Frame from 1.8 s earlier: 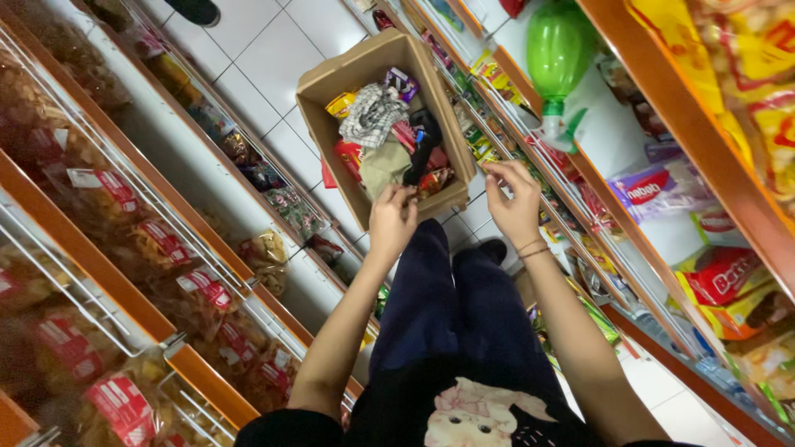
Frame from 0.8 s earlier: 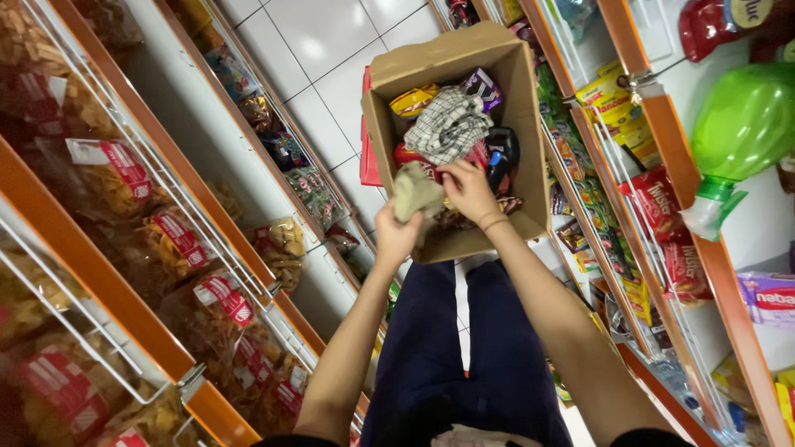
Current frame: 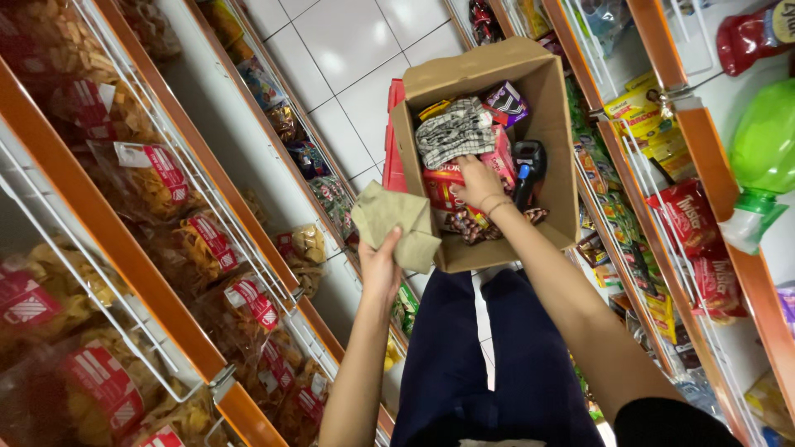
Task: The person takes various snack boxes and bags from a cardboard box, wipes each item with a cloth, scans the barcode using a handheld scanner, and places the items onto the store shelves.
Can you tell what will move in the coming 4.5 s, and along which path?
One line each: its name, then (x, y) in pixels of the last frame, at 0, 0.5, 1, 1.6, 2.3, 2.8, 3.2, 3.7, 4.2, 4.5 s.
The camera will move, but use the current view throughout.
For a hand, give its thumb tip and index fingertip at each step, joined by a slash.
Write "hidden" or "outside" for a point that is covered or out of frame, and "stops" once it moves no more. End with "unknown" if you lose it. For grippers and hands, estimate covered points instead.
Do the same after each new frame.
olive green cloth: (395, 223) (382, 210) (578, 282) outside (755, 441) outside outside outside outside (606, 199)
red Astor wafer box: (457, 181) (511, 186) outside outside outside outside outside outside outside (698, 411)
left hand: (397, 229)/(384, 210) (388, 217)/(383, 200) (576, 302)/(585, 275) outside (727, 441)/(734, 402) outside outside outside outside (607, 197)/(605, 177)
right hand: (453, 189)/(460, 166) (516, 195)/(542, 168) (791, 393)/(745, 267) outside/(788, 343) outside outside outside outside outside/(755, 372) (716, 387)/(663, 337)

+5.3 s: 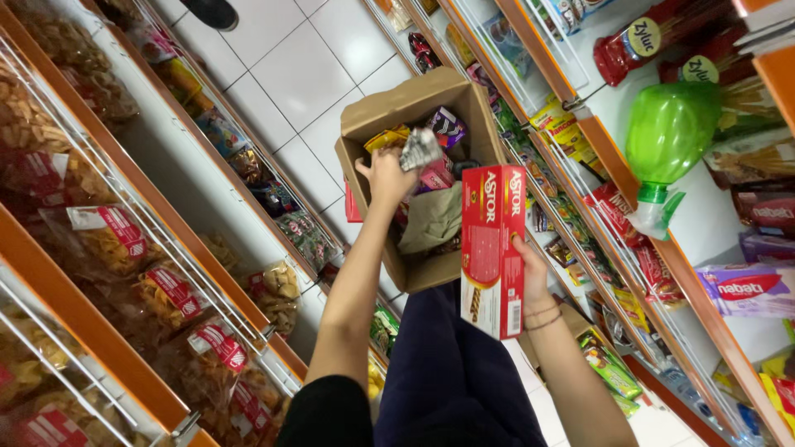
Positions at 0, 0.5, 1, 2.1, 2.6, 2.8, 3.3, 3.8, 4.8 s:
checkered cloth: (419, 149) (548, 247) (750, 333) outside outside outside (671, 327) (456, 157) (465, 171)
red Astor wafer box: (493, 251) (514, 298) (562, 318) outside (696, 387) (631, 408) (557, 347) (531, 299) (587, 280)
left hand: (413, 173)/(405, 147) (531, 282)/(537, 223) (623, 311)/(668, 268) outside outside outside (589, 317)/(615, 280) (463, 172)/(438, 138) (494, 210)/(476, 158)
right hand: (518, 235)/(492, 219) (547, 277)/(519, 237) (620, 308)/(575, 273) outside (767, 446)/(734, 366) (727, 420)/(677, 353) (596, 343)/(559, 319) (566, 293)/(536, 279) (609, 278)/(565, 257)

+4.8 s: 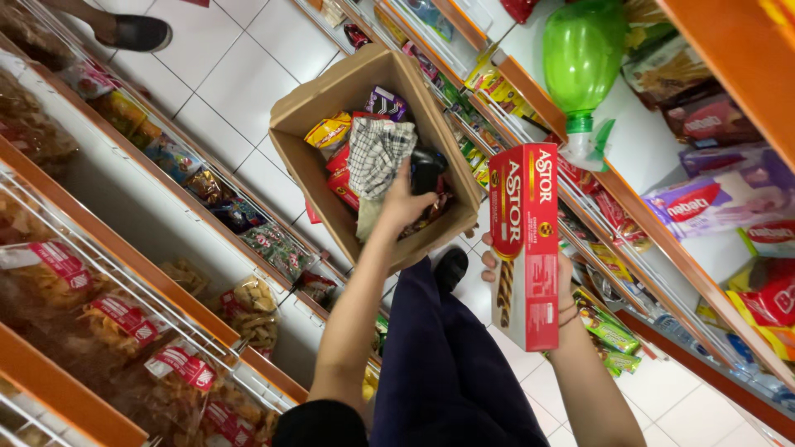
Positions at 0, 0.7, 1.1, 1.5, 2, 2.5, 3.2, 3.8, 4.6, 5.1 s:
red Astor wafer box: (524, 245) (606, 280) (651, 298) (703, 362) (668, 305) (653, 293) (566, 280) (475, 243) outside outside
black handheld barcode scanner: (426, 171) (526, 382) (524, 382) (509, 317) (603, 400) (611, 446) (425, 246) (410, 217) (385, 237) (385, 237)
left hand: (436, 194)/(405, 146) (504, 404)/(503, 365) (529, 396)/(535, 348) (509, 349)/(516, 308) (552, 393)/(580, 359) (571, 446)/(590, 407) (433, 272)/(418, 251) (409, 210)/(401, 197) (606, 392)/(617, 246) outside
right hand: (544, 238)/(501, 227) (585, 279)/(605, 202) (628, 284)/(634, 210) (629, 375)/(656, 270) (626, 307)/(629, 234) (615, 291)/(629, 221) (553, 285)/(573, 230) (464, 280)/(498, 225) (575, 438)/(611, 345) outside

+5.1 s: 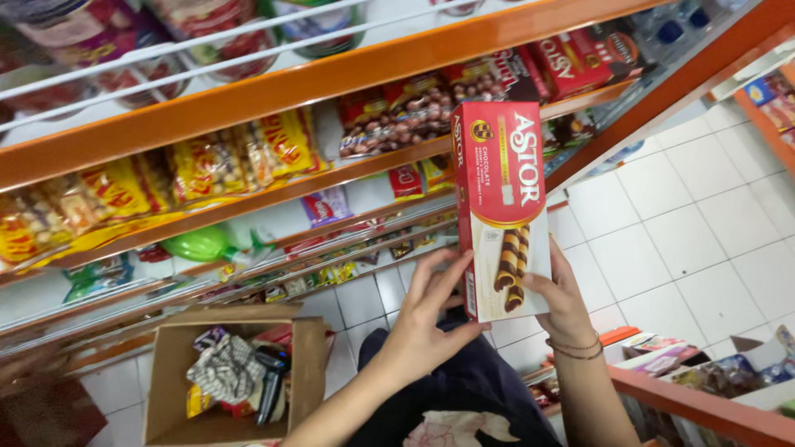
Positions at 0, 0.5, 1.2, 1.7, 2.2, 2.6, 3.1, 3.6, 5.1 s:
olive green cloth: (299, 334) (299, 334) (299, 334) (299, 334) (299, 334) (299, 334) (299, 334) hidden (287, 372)
red Astor wafer box: (503, 209) (619, 98) (658, 76) (661, 74) (661, 74) (661, 74) hidden hidden hidden
left hand: (487, 327)/(473, 253) (594, 210)/(577, 155) (556, 121)/(554, 142) (566, 128)/(566, 143) (565, 143)/(561, 147) (478, 221)/(475, 218) (313, 325)/(312, 321) (322, 326)/(312, 338) (273, 391)/(282, 370)
right hand: (524, 280)/(525, 226) (608, 173)/(596, 140) (633, 127)/(658, 108) (640, 118)/(656, 111) (633, 130)/(659, 122) (496, 194)/(506, 187) (328, 276)/(329, 273) (299, 306)/(292, 294) (316, 311)/(287, 288)

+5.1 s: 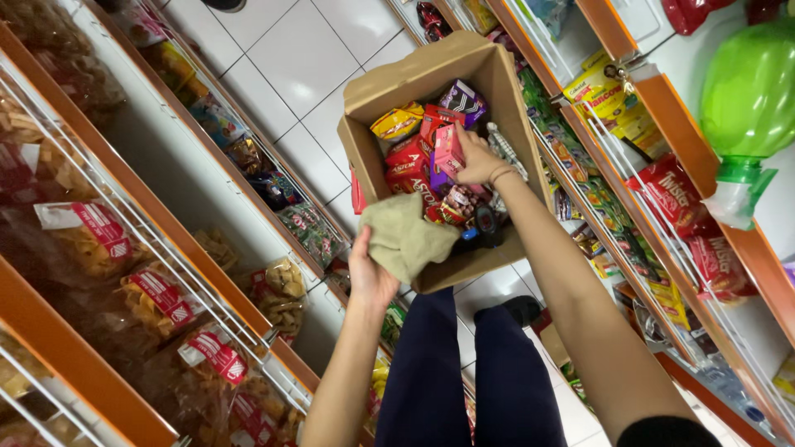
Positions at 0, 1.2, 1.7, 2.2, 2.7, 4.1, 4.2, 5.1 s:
olive green cloth: (405, 233) outside (699, 412) outside hidden (425, 189) stops
checkered cloth: (503, 149) (503, 149) (503, 149) (503, 149) (503, 149) (503, 149) (516, 124) outside
pink Tango wafer box: (450, 151) outside outside outside (759, 421) (593, 241) (588, 242) (564, 237)
left hand: (368, 227)/(389, 210) outside outside/(666, 369) outside outside (481, 170)/(490, 144) (502, 162)/(509, 148) (593, 295)/(565, 219)
right hand: (454, 179)/(459, 118) outside outside outside outside (628, 251)/(593, 227) (623, 249)/(590, 226) (594, 271)/(556, 237)

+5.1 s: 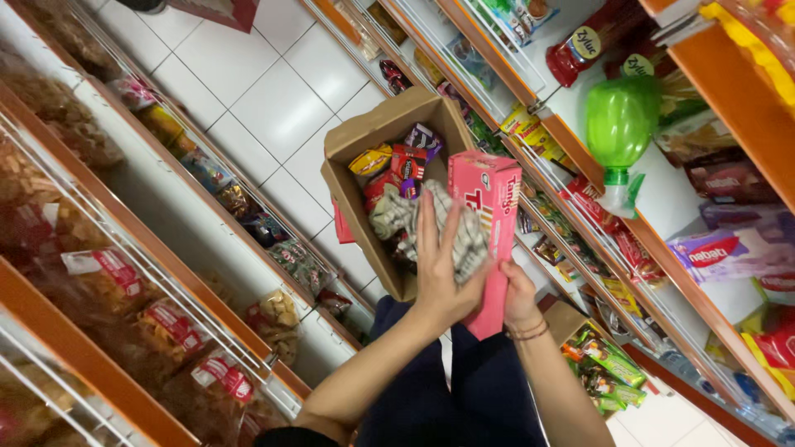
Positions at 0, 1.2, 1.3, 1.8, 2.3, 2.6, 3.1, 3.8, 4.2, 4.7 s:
checkered cloth: (450, 236) (468, 335) (447, 339) (527, 395) (530, 389) (471, 277) (379, 175) (392, 183) stops
black handheld barcode scanner: (451, 234) (451, 234) (451, 234) (451, 234) (451, 234) (451, 234) (451, 234) (455, 232) (429, 226) (502, 338)
pink Tango wafer box: (487, 236) (652, 242) (595, 238) (566, 248) (550, 232) (500, 312) (509, 277) (522, 231) (542, 227) (518, 214)
left hand: (488, 262)/(456, 207) (448, 359)/(473, 307) (497, 372)/(485, 312) outside/(600, 430) outside/(580, 421) (500, 329)/(512, 294) (422, 185)/(395, 164) (453, 253)/(445, 232) (441, 255)/(448, 234) (497, 392)/(512, 349)
right hand: (509, 258)/(483, 238) (716, 333)/(598, 210) (663, 329)/(569, 206) (643, 277)/(567, 207) (607, 247)/(542, 211) (536, 279)/(492, 254) (536, 259)/(507, 243) (539, 231)/(523, 209) (579, 223)/(513, 208) (523, 219)/(522, 173)

